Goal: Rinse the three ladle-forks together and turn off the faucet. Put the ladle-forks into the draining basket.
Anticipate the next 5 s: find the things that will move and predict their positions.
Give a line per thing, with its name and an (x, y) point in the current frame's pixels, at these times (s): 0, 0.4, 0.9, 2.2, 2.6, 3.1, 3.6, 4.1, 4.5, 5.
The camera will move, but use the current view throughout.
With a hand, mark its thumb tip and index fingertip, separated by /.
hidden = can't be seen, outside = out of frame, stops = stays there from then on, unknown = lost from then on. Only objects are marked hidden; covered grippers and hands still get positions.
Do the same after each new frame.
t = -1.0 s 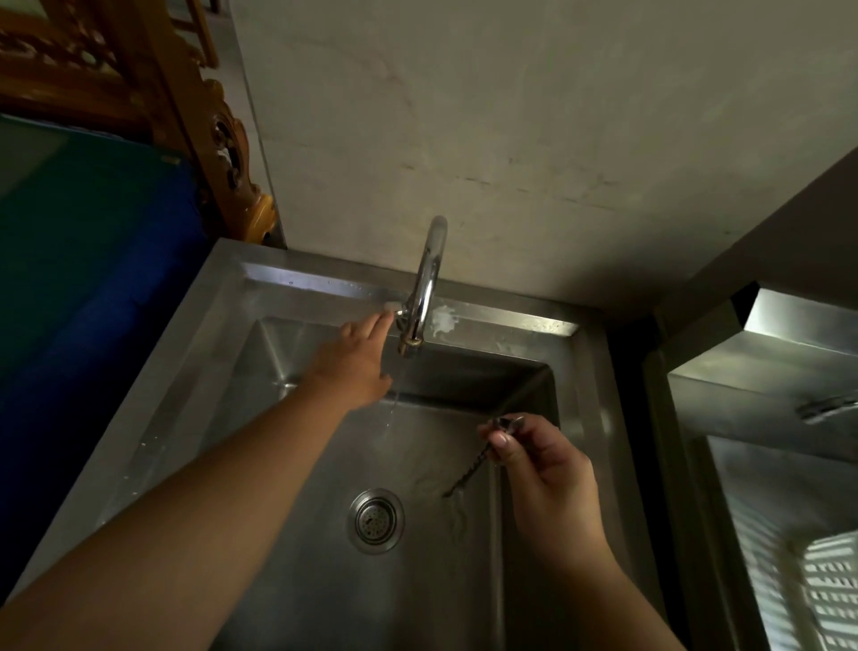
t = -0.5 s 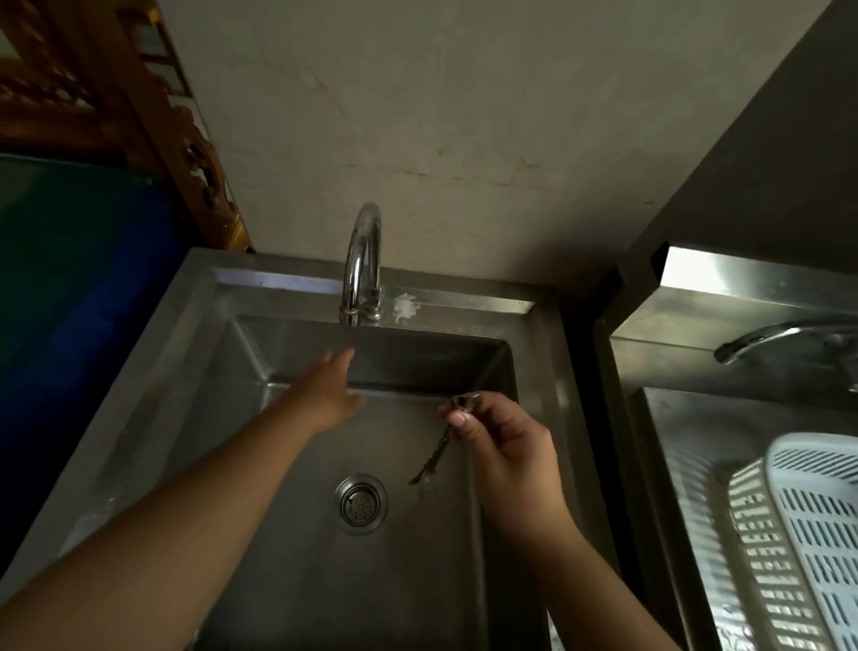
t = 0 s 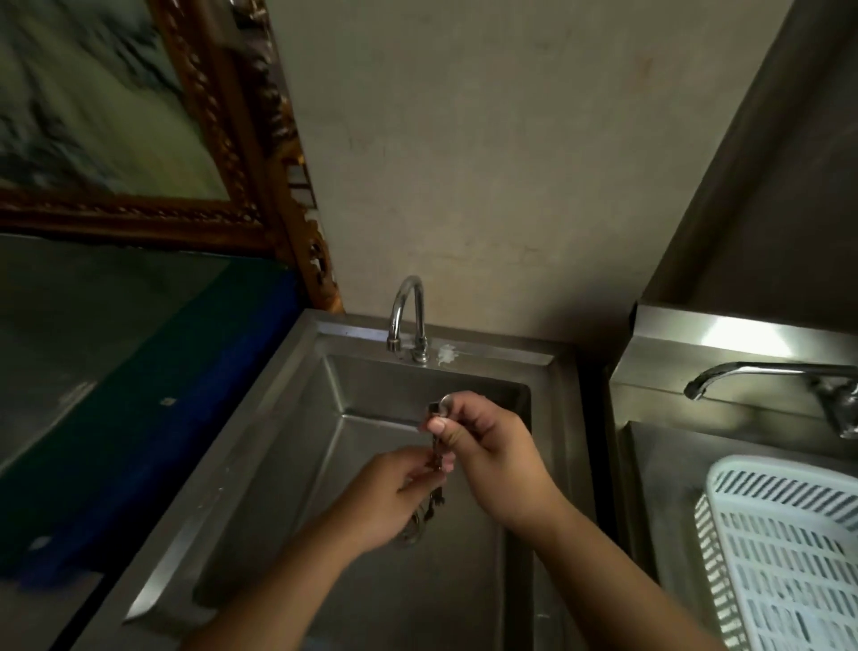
twisted steel ladle-fork: (437, 459) (432, 452) (365, 591) outside outside outside outside stops
twisted steel ladle-fork: (437, 459) (437, 445) (378, 579) outside outside outside outside outside outside outside
twisted steel ladle-fork: (437, 459) (439, 443) (385, 571) outside outside outside outside outside outside outside
left hand: (446, 472)/(459, 467) (453, 456)/(467, 466) (405, 585)/(415, 593) outside outside outside outside outside outside outside
right hand: (436, 420)/(438, 438) (456, 388)/(440, 369) (405, 572)/(401, 572) outside outside outside outside outside outside outside

